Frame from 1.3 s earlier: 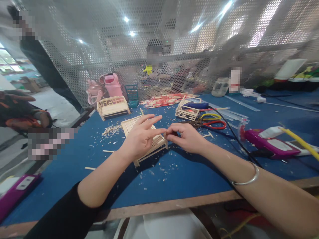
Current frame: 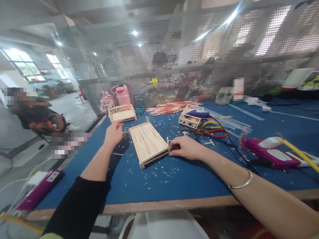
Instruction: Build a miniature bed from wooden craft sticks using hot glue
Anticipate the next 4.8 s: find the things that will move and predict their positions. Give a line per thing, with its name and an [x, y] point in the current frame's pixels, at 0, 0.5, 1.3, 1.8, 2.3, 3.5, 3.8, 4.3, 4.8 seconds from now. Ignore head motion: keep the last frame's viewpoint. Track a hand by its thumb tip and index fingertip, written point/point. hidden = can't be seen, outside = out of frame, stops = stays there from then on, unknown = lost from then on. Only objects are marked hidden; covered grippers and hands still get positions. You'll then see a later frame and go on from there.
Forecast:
flat wooden stick bed frame: [148, 143] [147, 143] [154, 146] [154, 149] [156, 153] stops
left hand: [120, 127]/[122, 122] [126, 136]/[129, 122] [128, 151]/[127, 140] [131, 162]/[126, 150] [131, 171]/[125, 159] [133, 141]/[133, 141] [134, 141]/[132, 137] [123, 132]/[121, 131] [132, 142]/[131, 143]
right hand: [170, 155]/[171, 154] [169, 155]/[171, 156] [185, 150]/[186, 145] [192, 137]/[192, 139] [187, 138]/[187, 140] [184, 140]/[184, 139] stops

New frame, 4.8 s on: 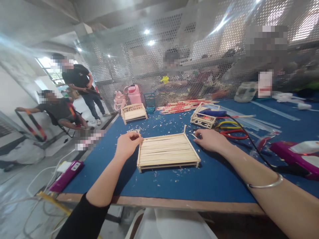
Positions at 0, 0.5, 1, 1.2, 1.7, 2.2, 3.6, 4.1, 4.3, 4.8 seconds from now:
blue hot glue gun: [215, 113] [215, 113] [215, 113] [215, 113] [215, 113] [215, 113] [215, 113] [205, 112] [205, 111] [236, 71]
short wooden stick: [130, 150] [130, 150] [130, 150] [130, 150] [130, 150] [127, 155] hidden [155, 182] [149, 181] [146, 179]
left hand: [142, 139]/[141, 139] [141, 138]/[139, 132] [143, 138]/[137, 132] [136, 135]/[135, 131] [126, 145]/[126, 142] [121, 157]/[124, 157] unknown
right hand: [195, 140]/[195, 139] [196, 131]/[189, 130] [192, 131]/[185, 130] [193, 130]/[187, 129] [199, 123]/[197, 127] [197, 122]/[195, 117] [211, 107]/[218, 105] [201, 117]/[207, 115] [201, 117]/[204, 113] [236, 80]/[218, 86]

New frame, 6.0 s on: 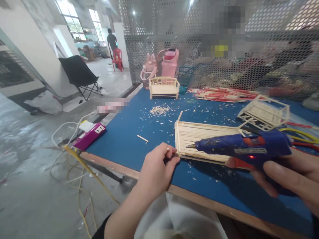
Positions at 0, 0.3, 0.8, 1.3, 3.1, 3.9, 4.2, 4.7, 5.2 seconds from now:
blue hot glue gun: [249, 149] [243, 149] [225, 147] [224, 147] [278, 99] [285, 110] stops
short wooden stick: [167, 149] [165, 147] [166, 147] [165, 148] [152, 142] [199, 137] [186, 145] [184, 146] [184, 146]
left hand: [174, 158]/[166, 161] [174, 157]/[164, 160] [174, 156]/[166, 160] [174, 156]/[166, 160] [159, 144]/[152, 137] [189, 162]/[178, 145] [179, 158]/[165, 128] [177, 156]/[163, 128] [177, 156]/[164, 129]
right hand: [258, 163]/[268, 190] [251, 161]/[267, 188] [232, 156]/[251, 180] [232, 157]/[246, 178] [300, 83]/[285, 85] [198, 138]/[198, 144] [188, 142]/[187, 146] [185, 145]/[184, 146] [184, 144]/[183, 149]

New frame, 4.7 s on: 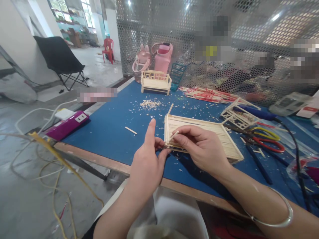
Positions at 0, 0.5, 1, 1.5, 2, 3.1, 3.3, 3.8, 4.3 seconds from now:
flat wooden stick bed frame: [200, 137] [201, 138] [201, 137] [202, 137] [201, 136] [208, 136] stops
left hand: [165, 149]/[153, 119] [165, 149]/[154, 120] [164, 148]/[154, 120] [164, 149]/[154, 120] [163, 147]/[153, 120] [165, 134]/[167, 131] [169, 134]/[168, 133] stops
right hand: [174, 136]/[173, 138] [173, 136]/[172, 140] [173, 136]/[172, 141] [177, 139]/[170, 137] [183, 135]/[168, 129] [184, 136]/[165, 125] [184, 137]/[166, 127] [210, 121]/[212, 105] [202, 127]/[194, 121]

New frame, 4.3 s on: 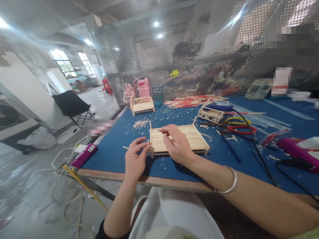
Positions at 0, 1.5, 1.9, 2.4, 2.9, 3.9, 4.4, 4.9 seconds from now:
short wooden stick: [151, 145] [150, 145] [150, 145] [150, 144] [151, 140] stops
short wooden stick: [126, 147] [126, 147] [126, 147] [126, 147] [126, 147] [126, 147] [143, 136] [147, 136]
left hand: [149, 145]/[151, 145] [150, 146]/[152, 145] [138, 140]/[139, 137] [153, 157]/[143, 140] [154, 147]/[143, 133] [130, 141]/[129, 141] [142, 138]/[142, 140] [149, 138]/[151, 137]
right hand: [166, 135]/[159, 133] [163, 147]/[145, 143] [164, 148]/[146, 142] [165, 147]/[147, 141] [164, 143]/[148, 136] stops

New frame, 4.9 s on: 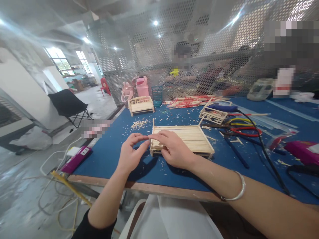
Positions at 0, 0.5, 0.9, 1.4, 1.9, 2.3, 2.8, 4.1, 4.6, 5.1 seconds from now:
left hand: [148, 141]/[150, 140] [151, 143]/[152, 143] [151, 142]/[151, 142] [151, 143]/[151, 143] [151, 143]/[151, 143] [144, 138]/[147, 137] [141, 139]/[142, 137] [142, 138]/[140, 132] [140, 141]/[140, 137] [140, 141]/[141, 137]
right hand: [164, 148]/[147, 139] [164, 148]/[148, 138] [164, 147]/[147, 138] [164, 148]/[147, 139] [163, 148]/[147, 139] [167, 145]/[154, 125] [170, 141]/[159, 128] [164, 146]/[147, 139] stops

